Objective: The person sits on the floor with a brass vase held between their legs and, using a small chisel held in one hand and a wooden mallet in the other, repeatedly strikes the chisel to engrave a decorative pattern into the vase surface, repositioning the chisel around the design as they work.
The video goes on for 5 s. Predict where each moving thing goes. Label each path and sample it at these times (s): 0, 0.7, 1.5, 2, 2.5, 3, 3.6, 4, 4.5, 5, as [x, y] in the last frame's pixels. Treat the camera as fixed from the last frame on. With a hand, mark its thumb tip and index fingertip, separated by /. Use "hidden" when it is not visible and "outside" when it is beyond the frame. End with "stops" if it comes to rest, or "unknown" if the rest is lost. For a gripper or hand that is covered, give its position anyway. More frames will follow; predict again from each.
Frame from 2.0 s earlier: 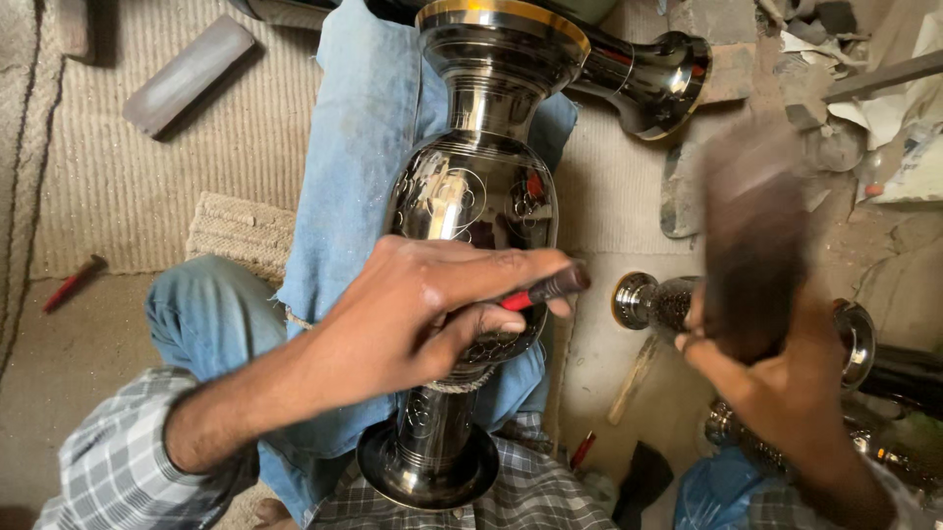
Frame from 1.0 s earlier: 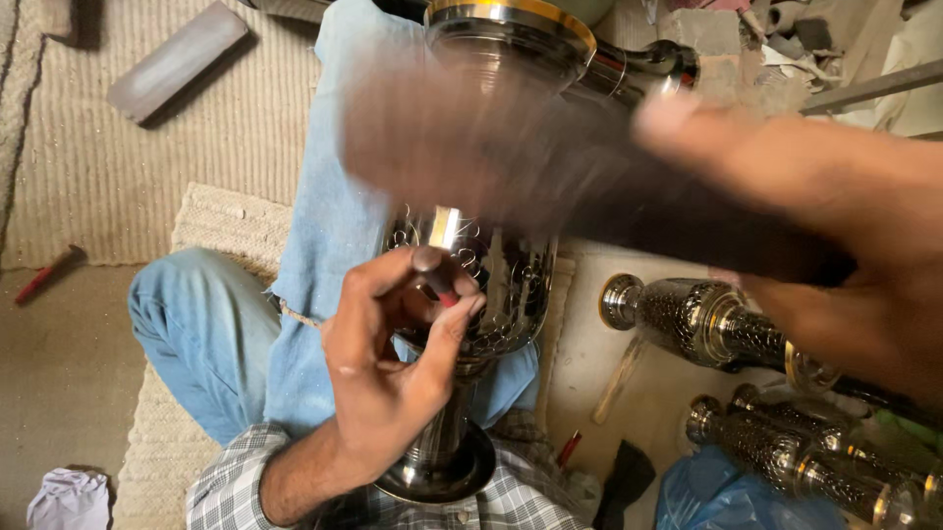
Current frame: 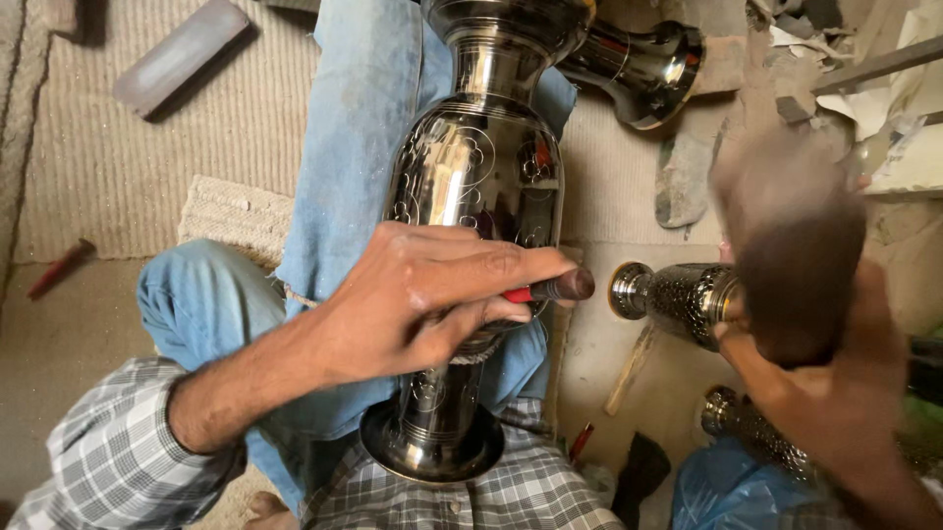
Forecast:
small chisel with red band: [542, 290] [573, 359] [577, 316] [564, 355] [563, 366] [504, 247] [416, 252] [463, 260] [479, 266] [463, 278]
dark wooden mallet block: [791, 250] [797, 436] [713, 445] [720, 496] [748, 486] [712, 315] [818, 180] [614, 209] [723, 221] [619, 271]
left hand: [498, 307]/[559, 261] [509, 330]/[615, 349] [536, 317]/[636, 312] [516, 328]/[609, 361] [529, 353]/[614, 386] [511, 252]/[543, 210] [450, 272]/[398, 243] [466, 274]/[449, 237] [471, 279]/[483, 240] [476, 285]/[493, 253]
right hand: [731, 336]/[790, 273] [659, 387]/[688, 386] [536, 396]/[634, 357] [647, 413]/[673, 421] [639, 369]/[672, 375] [627, 350]/[718, 312] [728, 309]/[708, 254] [757, 319]/[735, 207] [742, 342]/[765, 265] [718, 344]/[737, 267]

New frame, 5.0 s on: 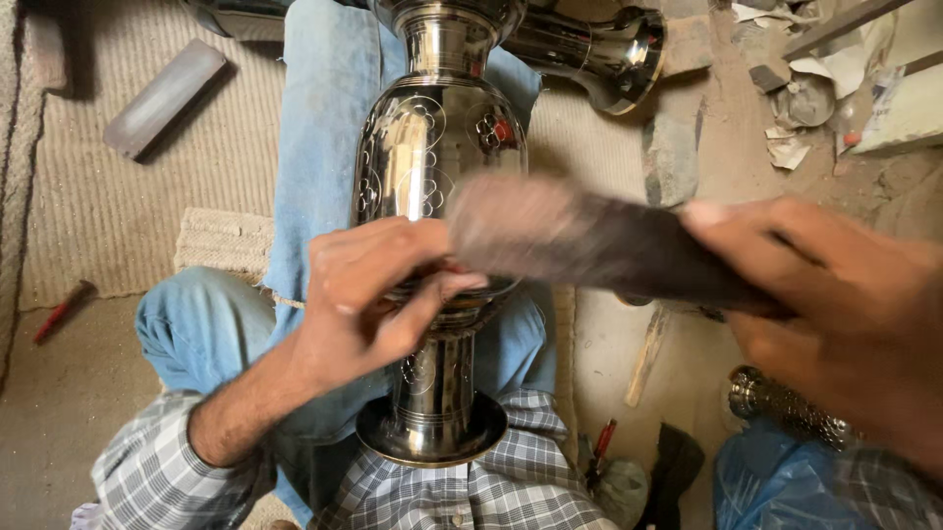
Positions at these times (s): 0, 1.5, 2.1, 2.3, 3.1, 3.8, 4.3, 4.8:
small chisel with red band: [451, 265] [557, 326] [515, 247] [450, 241] [509, 246] [557, 250] [565, 308] [558, 279]
dark wooden mallet block: [611, 246] [782, 432] [657, 274] [625, 250] [600, 258] [643, 319] [763, 404] [725, 309]
left hand: [466, 272]/[477, 235] [507, 327]/[602, 328] [492, 241]/[550, 231] [460, 255]/[445, 212] [461, 273]/[462, 244] [510, 269]/[589, 235] [518, 327]/[615, 312] [490, 290]/[601, 258]
right hand: [726, 307]/[728, 221] [641, 364]/[686, 370] [630, 341]/[697, 284] [670, 306]/[697, 254] [703, 316]/[687, 208] [586, 362]/[627, 322] [659, 391]/[644, 378] [634, 341]/[670, 315]

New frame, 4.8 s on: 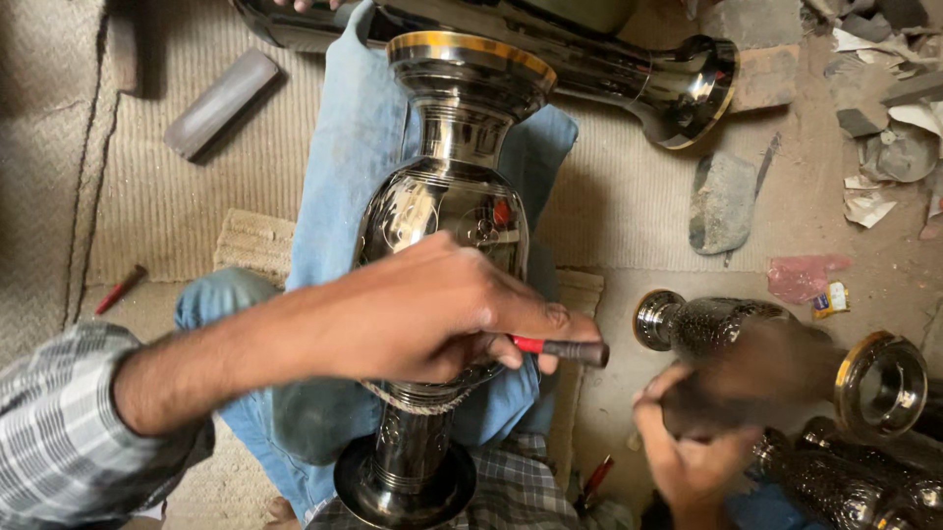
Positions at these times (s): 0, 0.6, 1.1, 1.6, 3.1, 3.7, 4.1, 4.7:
small chisel with red band: [554, 347] [534, 294] [466, 293] [411, 299] [542, 317] [551, 357] [528, 308] [445, 295]
dark wooden mallet block: [744, 383] [676, 249] [591, 230] [579, 113] [668, 290] [752, 394] [702, 271] [579, 217]
left hand: [487, 342]/[599, 338] [474, 339]/[546, 256] [461, 320]/[450, 255] [449, 320]/[390, 275] [504, 331]/[569, 299] [487, 356]/[593, 350] [472, 327]/[550, 283] [462, 317]/[437, 278]
right hand: [642, 393]/[684, 376] [679, 333]/[689, 279] [690, 290]/[660, 184] [716, 216]/[697, 61] [660, 352]/[714, 276] [664, 391]/[682, 390] [685, 349]/[698, 306] [719, 254]/[639, 144]

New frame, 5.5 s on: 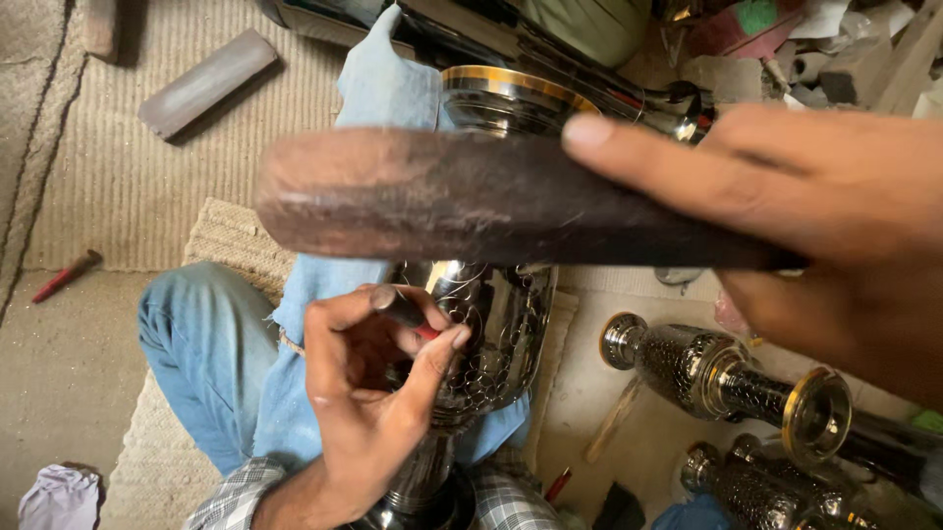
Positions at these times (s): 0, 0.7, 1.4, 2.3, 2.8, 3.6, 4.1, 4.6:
small chisel with red band: [408, 315] [439, 279] [559, 364] [548, 335] [469, 292] [567, 346] [573, 394] [562, 433]
dark wooden mallet block: [523, 199] [710, 192] [753, 475] [667, 340] [661, 196] [789, 377] [669, 424] outside
left hand: [453, 334]/[391, 304] [466, 313]/[454, 260] [525, 390]/[612, 352] [506, 340]/[578, 313] [477, 330]/[475, 257] [537, 383]/[609, 340] [529, 409]/[627, 393] [494, 399]/[609, 456]
right hand: [711, 258]/[590, 142] [730, 362]/[741, 172] [626, 481]/[661, 461] [679, 405]/[728, 341] [709, 322]/[701, 166] [689, 413]/[791, 382] [640, 449]/[670, 437] [639, 454]/[666, 458]

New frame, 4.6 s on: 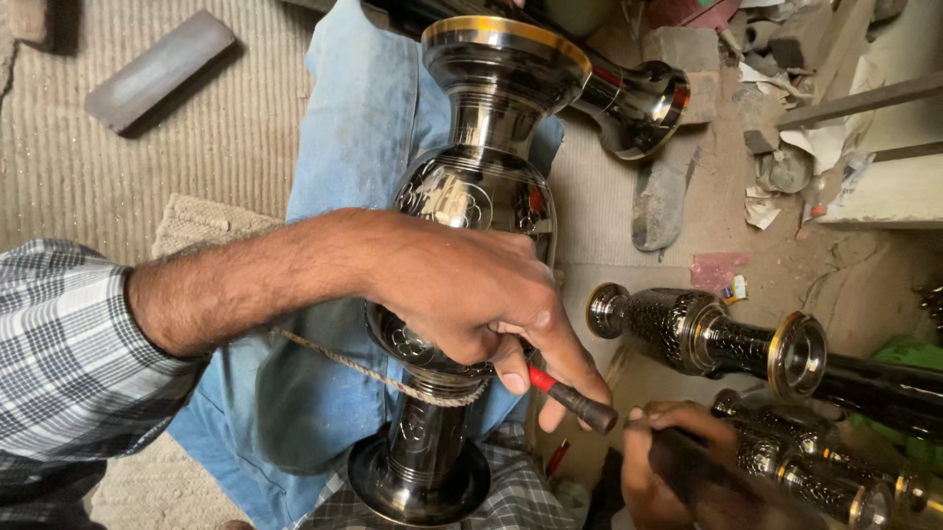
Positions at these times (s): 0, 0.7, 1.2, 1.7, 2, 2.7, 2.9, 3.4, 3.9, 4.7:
small chisel with red band: [569, 396] [560, 325] [506, 264] [473, 267] [438, 274] [519, 280] [534, 274] [557, 328] [567, 373] [506, 273]
dark wooden mallet block: [729, 493] [671, 323] [685, 176] [626, 139] [767, 79] [684, 225] [774, 259] [663, 334] [822, 446] [732, 179]
left hand: [497, 371]/[617, 411] [514, 334]/[604, 299] [481, 305]/[508, 218] [474, 305]/[472, 225] [457, 306]/[438, 240] [509, 317]/[532, 243] [528, 322]/[564, 240] [531, 356]/[600, 311] [522, 377]/[614, 376] [485, 303]/[510, 229]
right hand: [635, 416]/[662, 416] [678, 374]/[717, 319] [683, 314]/[720, 172] [684, 276]/[635, 146] [699, 226]/[697, 101] [691, 303]/[738, 203] [700, 324]/[774, 277] [669, 379]/[717, 344] [662, 387]/[686, 386] [719, 306]/[776, 183]

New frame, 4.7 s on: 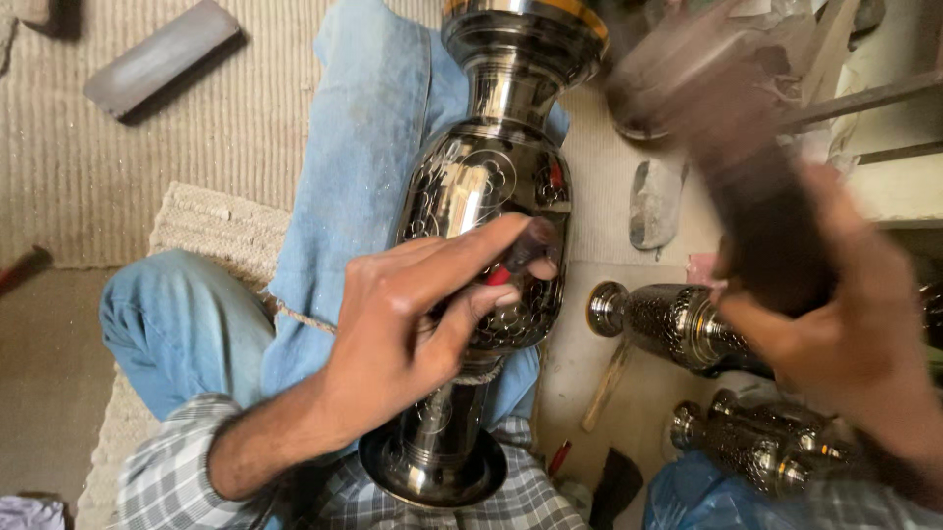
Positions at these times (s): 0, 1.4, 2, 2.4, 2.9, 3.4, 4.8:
small chisel with red band: [519, 255] [475, 246] [547, 254] [572, 280] [573, 336] [550, 275] hidden
dark wooden mallet block: [737, 165] [668, 147] [873, 211] [802, 261] [686, 336] [783, 235] [468, 267]
left hand: [496, 286]/[523, 209] [487, 277]/[471, 205] [531, 298]/[571, 227] [543, 315]/[601, 259] [536, 344]/[618, 321] [526, 291]/[563, 250] [438, 291]/[386, 275]
right hand: [725, 293]/[781, 166] [796, 246]/[778, 95] [764, 305]/[801, 275] [717, 333]/[764, 295] [697, 354]/[761, 343] [718, 322]/[801, 250] [762, 294]/[550, 221]

